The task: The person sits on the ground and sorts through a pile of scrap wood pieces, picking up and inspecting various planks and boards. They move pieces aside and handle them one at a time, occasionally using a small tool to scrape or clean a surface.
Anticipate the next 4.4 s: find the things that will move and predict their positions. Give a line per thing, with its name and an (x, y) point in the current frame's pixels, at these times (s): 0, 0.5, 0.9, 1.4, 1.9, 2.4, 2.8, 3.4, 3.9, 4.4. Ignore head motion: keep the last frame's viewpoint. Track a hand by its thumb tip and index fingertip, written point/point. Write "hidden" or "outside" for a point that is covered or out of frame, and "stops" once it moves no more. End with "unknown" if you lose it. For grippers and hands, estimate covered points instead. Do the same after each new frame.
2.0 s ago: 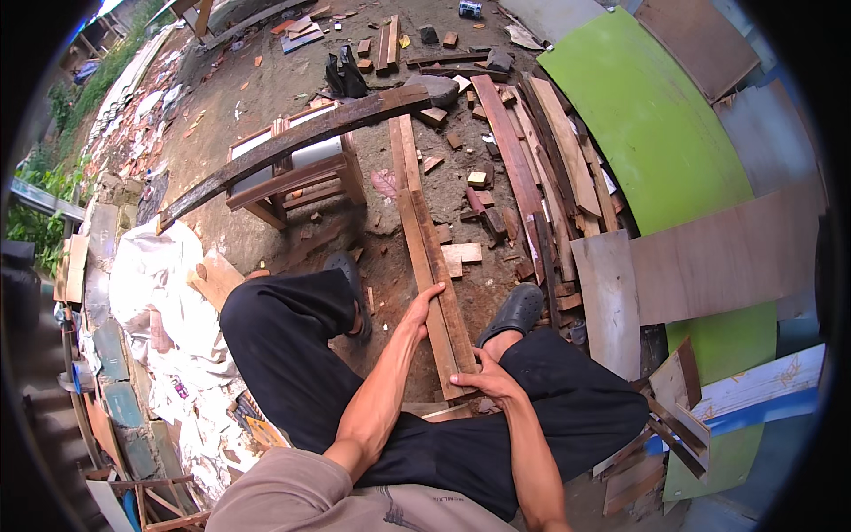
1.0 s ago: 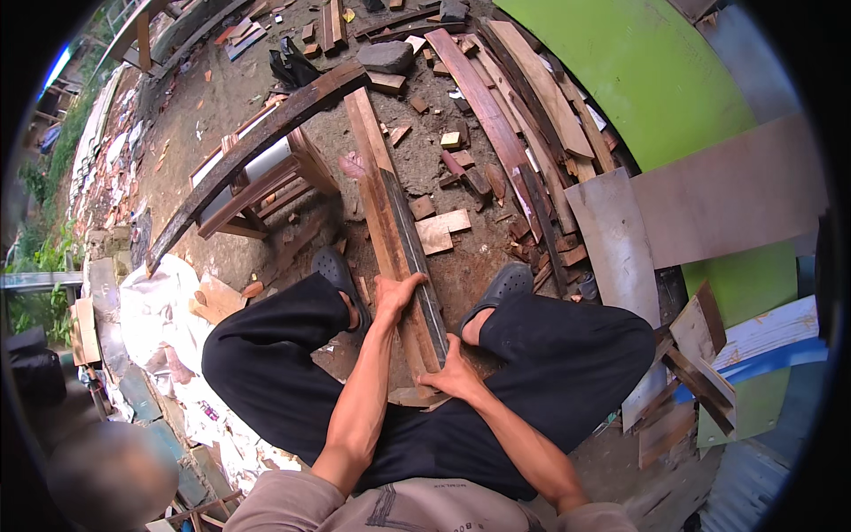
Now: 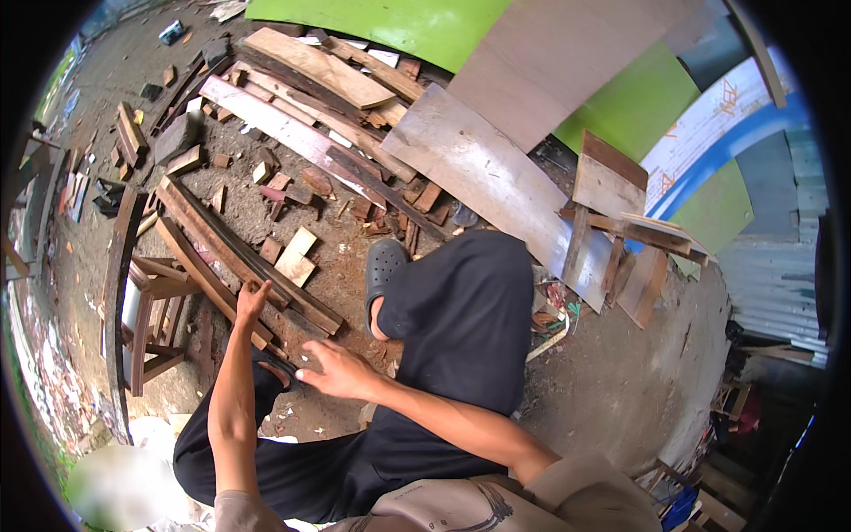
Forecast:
bunch of narrow wooden planks: (239, 273) (225, 255) stops
pale grey plywood sheet: (489, 180) (489, 180) (489, 180) (489, 180) (489, 180) (489, 180) (492, 172) (523, 160) (522, 150) (512, 152)
left hand: (270, 280)/(251, 281) (276, 292)/(278, 287) (313, 283)/(315, 281) (296, 284)/(301, 281) (314, 295)/(317, 295) (323, 291)/(325, 293) (309, 289)/(312, 290) (316, 277)/(319, 277) (308, 279)/(313, 280) (309, 281)/(313, 278)
right hand: (300, 373)/(308, 344) (283, 343)/(286, 329) (347, 315)/(354, 301) (339, 297)/(349, 288) (454, 200)/(456, 209) (471, 191)/(454, 205) (495, 198)/(480, 206) (535, 186)/(530, 188) (538, 186)/(533, 183) (527, 173)/(511, 185)

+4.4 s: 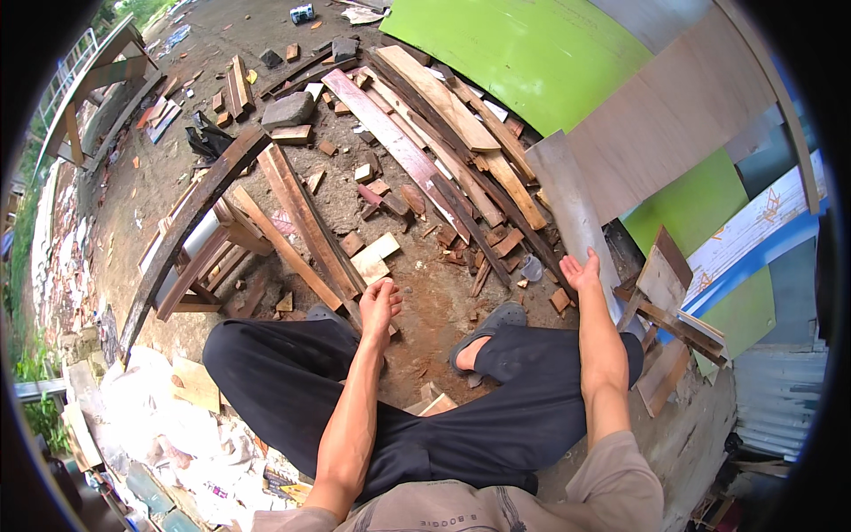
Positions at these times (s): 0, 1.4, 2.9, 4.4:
pale grey plywood sheet: (578, 226) (535, 208) stops
rough weathered brown plank: (428, 120) (442, 110) (512, 123) (462, 86)
left hand: (389, 280)/(390, 280) (375, 279)/(321, 268) (365, 295)/(329, 270) (361, 333)/(328, 322)
right hand: (589, 246)/(572, 254) (473, 123)/(468, 138) (564, 167)/(560, 160) (432, 277)/(435, 261)

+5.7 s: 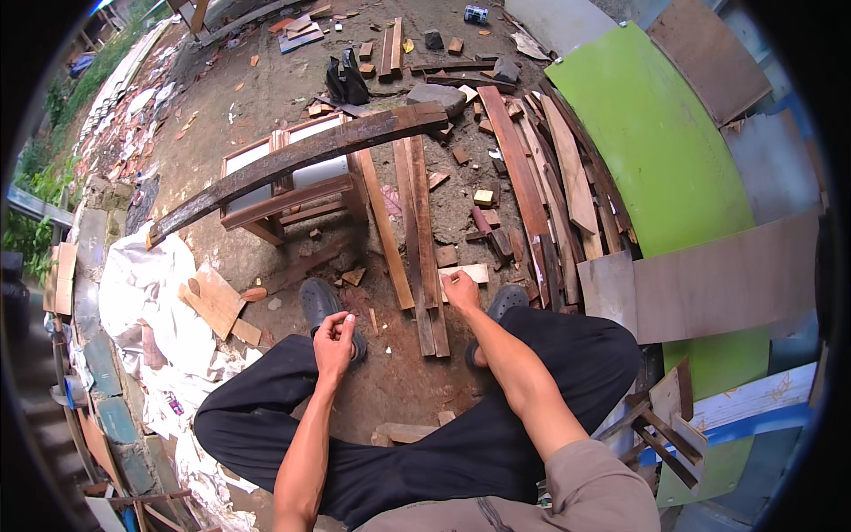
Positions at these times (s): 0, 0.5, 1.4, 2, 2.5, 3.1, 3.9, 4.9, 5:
long dark wooden plank: (286, 160) (301, 170) (318, 181) (311, 169) (280, 171) stops
hand saw with wooden handle: (354, 112) (354, 112) (349, 106) (426, 92) (468, 161) (421, 297) (438, 360) (420, 359) (421, 355)
small slatted wooden stool: (410, 432) (410, 432) (410, 432) (410, 432) (410, 432) (410, 432) (428, 486) (357, 417) (359, 416)
left hand: (350, 317)/(349, 316) (315, 137)/(301, 132) (327, 144)/(317, 153) (329, 137)/(314, 151) (292, 192)/(283, 186) (394, 332)/(389, 342) (435, 476)/(415, 460) (369, 398)/(351, 382) (371, 400)/(351, 385)
right hand: (443, 276)/(451, 280) (446, 181)/(452, 180) (381, 130)/(376, 122) (431, 126)/(435, 126) (468, 184)/(481, 186) (409, 331)/(434, 317) (435, 405)/(457, 397) (426, 395)/(449, 398) (428, 392)/(451, 396)

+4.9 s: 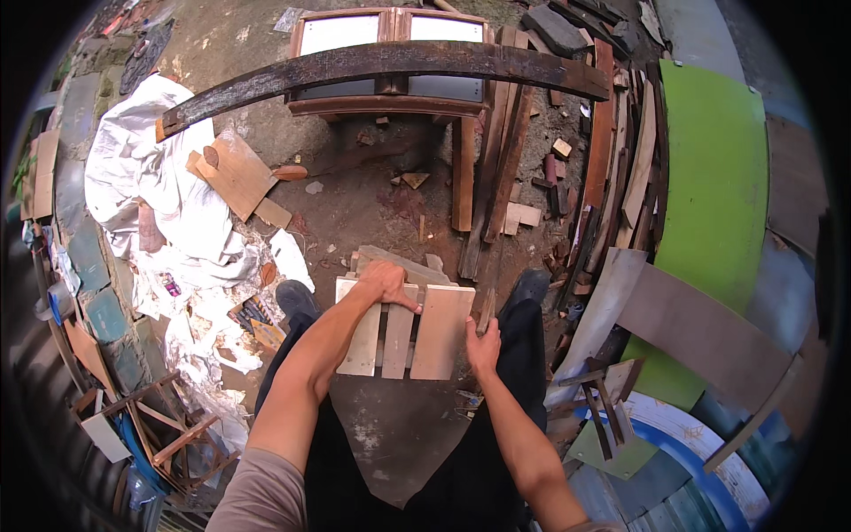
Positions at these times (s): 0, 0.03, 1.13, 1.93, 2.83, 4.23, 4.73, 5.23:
long dark wooden plank: (379, 60) (379, 60) (379, 60) (379, 60) (422, 43) (406, 37) (412, 34) (413, 51)
hand saw with wooden handle: (489, 299) (491, 297) (564, 196) (626, 121) (641, 177) (643, 146) (629, 149) (621, 146)
small slatted wooden stool: (403, 326) (406, 325) (420, 323) (445, 276) (452, 264) stops
left hand: (419, 310)/(395, 283) (421, 312)/(395, 287) (448, 308)/(432, 283) (463, 282)/(440, 272) (516, 81)/(516, 28) (533, 79)/(496, 58) (532, 73)/(487, 55) (520, 93)/(501, 55)
right hand: (469, 318)/(483, 322) (472, 316)/(485, 320) (556, 227)/(549, 230) (628, 143)/(619, 141) (631, 201)/(619, 198) (637, 182)/(625, 182) (625, 192)/(616, 188) (618, 192)/(611, 185)

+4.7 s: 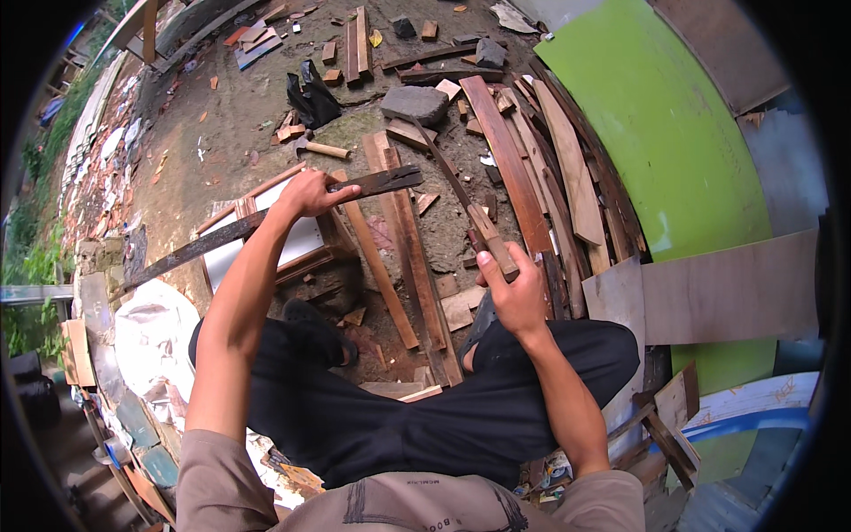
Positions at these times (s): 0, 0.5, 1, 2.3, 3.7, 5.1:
long dark wooden plank: (266, 218) (274, 231) (274, 233) (292, 254) (272, 233) (261, 233)
hand saw with wooden handle: (465, 202) (457, 206) (435, 213) (487, 208) (407, 234) (409, 229)
left hand: (360, 192)/(329, 197) (365, 216)/(334, 192) (369, 217)/(337, 191) (350, 225)/(342, 208) (362, 219)/(334, 178) (363, 211)/(328, 184)
right hand: (482, 256)/(485, 253) (475, 260)/(478, 252) (457, 265)/(462, 272) (505, 273)/(504, 284) (424, 294)/(430, 299) (422, 265)/(429, 275)

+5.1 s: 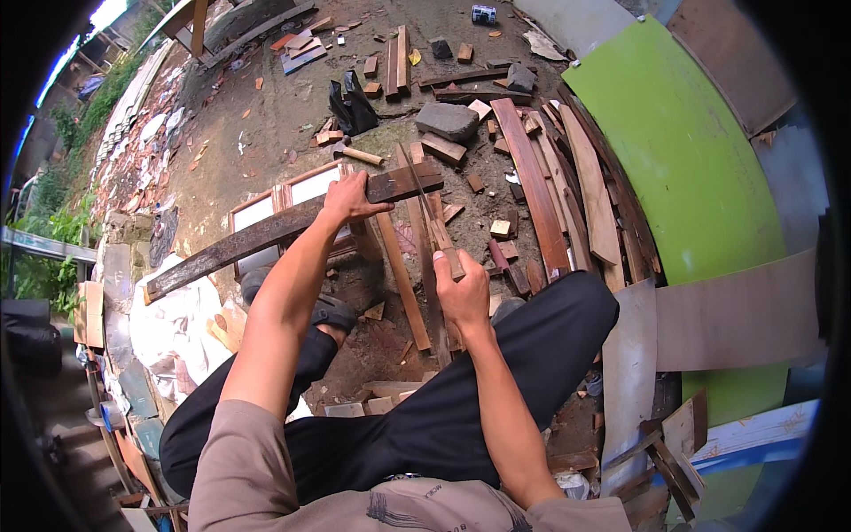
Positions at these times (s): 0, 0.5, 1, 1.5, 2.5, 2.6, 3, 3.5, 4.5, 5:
long dark wooden plank: (293, 219) (298, 215) (298, 204) (290, 218) (284, 224) (287, 222) (296, 238) (312, 258) (360, 305) (354, 298)
hand saw with wooden handle: (432, 219) (429, 227) (426, 234) (427, 219) (422, 207) (425, 205) (443, 212) (466, 223) (518, 201) (484, 224)
left hand: (391, 209)/(361, 182) (393, 162)/(372, 186) (397, 160)/(379, 180) (364, 215)/(340, 169) (313, 230)/(288, 193) (299, 239)/(274, 208) (309, 254)/(284, 229) (322, 281)/(298, 243) (370, 300)/(368, 294) (353, 263)/(357, 257)
right hand: (441, 253)/(447, 266) (434, 268)/(441, 282) (434, 281)/(441, 296) (442, 264)/(452, 279) (451, 253)/(451, 269) (455, 248)/(458, 268) (470, 259)/(472, 278) (505, 270)/(508, 291) (521, 254)/(530, 257) (502, 260)/(507, 264)

